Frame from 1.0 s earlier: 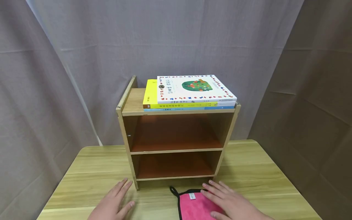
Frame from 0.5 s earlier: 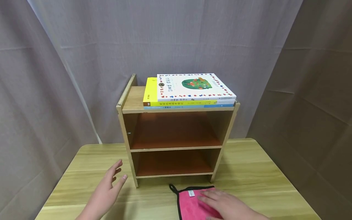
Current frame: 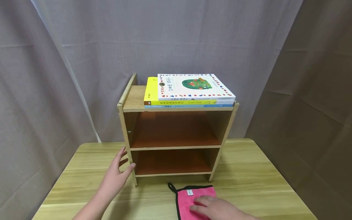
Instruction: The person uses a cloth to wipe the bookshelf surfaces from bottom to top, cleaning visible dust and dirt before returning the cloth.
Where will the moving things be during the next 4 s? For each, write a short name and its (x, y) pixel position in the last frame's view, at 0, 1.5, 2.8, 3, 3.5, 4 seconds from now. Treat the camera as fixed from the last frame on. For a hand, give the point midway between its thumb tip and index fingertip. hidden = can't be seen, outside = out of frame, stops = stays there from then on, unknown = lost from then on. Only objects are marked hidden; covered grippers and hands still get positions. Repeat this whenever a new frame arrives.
right hand: (199, 213) outside (198, 205) (200, 204) (196, 211) (197, 213)

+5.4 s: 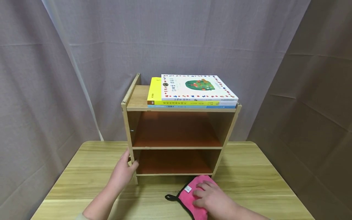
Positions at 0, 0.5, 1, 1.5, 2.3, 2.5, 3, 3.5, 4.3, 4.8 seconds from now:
pink cloth with black trim: (199, 196) (200, 196) (201, 194) (202, 194) (201, 193) (201, 193) (198, 192) (196, 191) (193, 189) (192, 188)
left hand: (141, 152) (144, 151) (143, 151) (142, 151) (142, 151) (141, 151) (142, 151) (141, 152) (145, 150) (140, 144)
right hand: (205, 203) (206, 199) (208, 197) (208, 195) (208, 194) (207, 193) (205, 192) (204, 191) (203, 188) (196, 188)

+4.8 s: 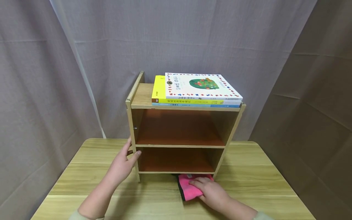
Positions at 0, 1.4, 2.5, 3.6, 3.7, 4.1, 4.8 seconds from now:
pink cloth with black trim: (194, 186) (180, 184) (164, 182) (153, 181) (153, 181) (149, 182) (147, 183)
right hand: (198, 187) (184, 183) (168, 181) (153, 177) (152, 179) (149, 180) (151, 185)

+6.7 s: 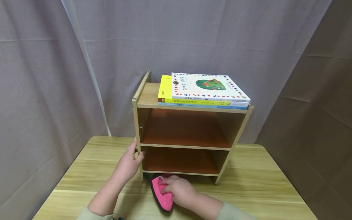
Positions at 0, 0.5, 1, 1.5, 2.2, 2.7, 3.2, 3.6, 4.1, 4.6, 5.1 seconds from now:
pink cloth with black trim: (164, 193) (176, 193) (192, 197) (218, 200) (238, 198) (247, 195) (249, 191) (243, 183) (239, 184) (231, 184) (224, 182)
right hand: (173, 191) (186, 194) (203, 201) (231, 205) (249, 201) (258, 197) (258, 192) (254, 182) (248, 178) (236, 175) (230, 176)

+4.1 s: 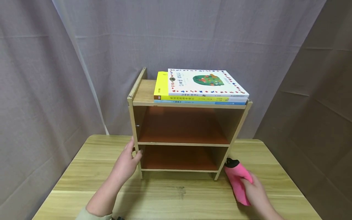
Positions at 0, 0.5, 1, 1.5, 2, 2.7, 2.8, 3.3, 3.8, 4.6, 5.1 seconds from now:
pink cloth with black trim: (238, 180) (230, 180) (224, 179) (223, 179) (222, 181) (220, 184) (219, 184) (218, 183) (217, 177) (211, 174) (208, 174)
right hand: (247, 174) (235, 172) (230, 172) (230, 172) (228, 173) (226, 176) (226, 177) (222, 177) (218, 177) (209, 179) (204, 181)

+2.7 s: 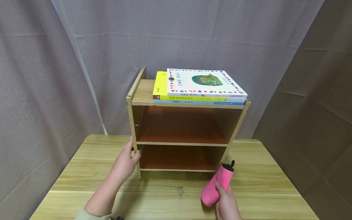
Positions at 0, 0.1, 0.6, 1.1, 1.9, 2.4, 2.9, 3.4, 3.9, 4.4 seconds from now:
pink cloth with black trim: (218, 184) (217, 184) (216, 182) (216, 176) (209, 174) (206, 174) (205, 174) (205, 173) (200, 173) (196, 172)
right hand: (225, 176) (225, 176) (221, 176) (216, 177) (208, 179) (202, 180) (204, 182) (202, 180) (196, 178) (191, 180)

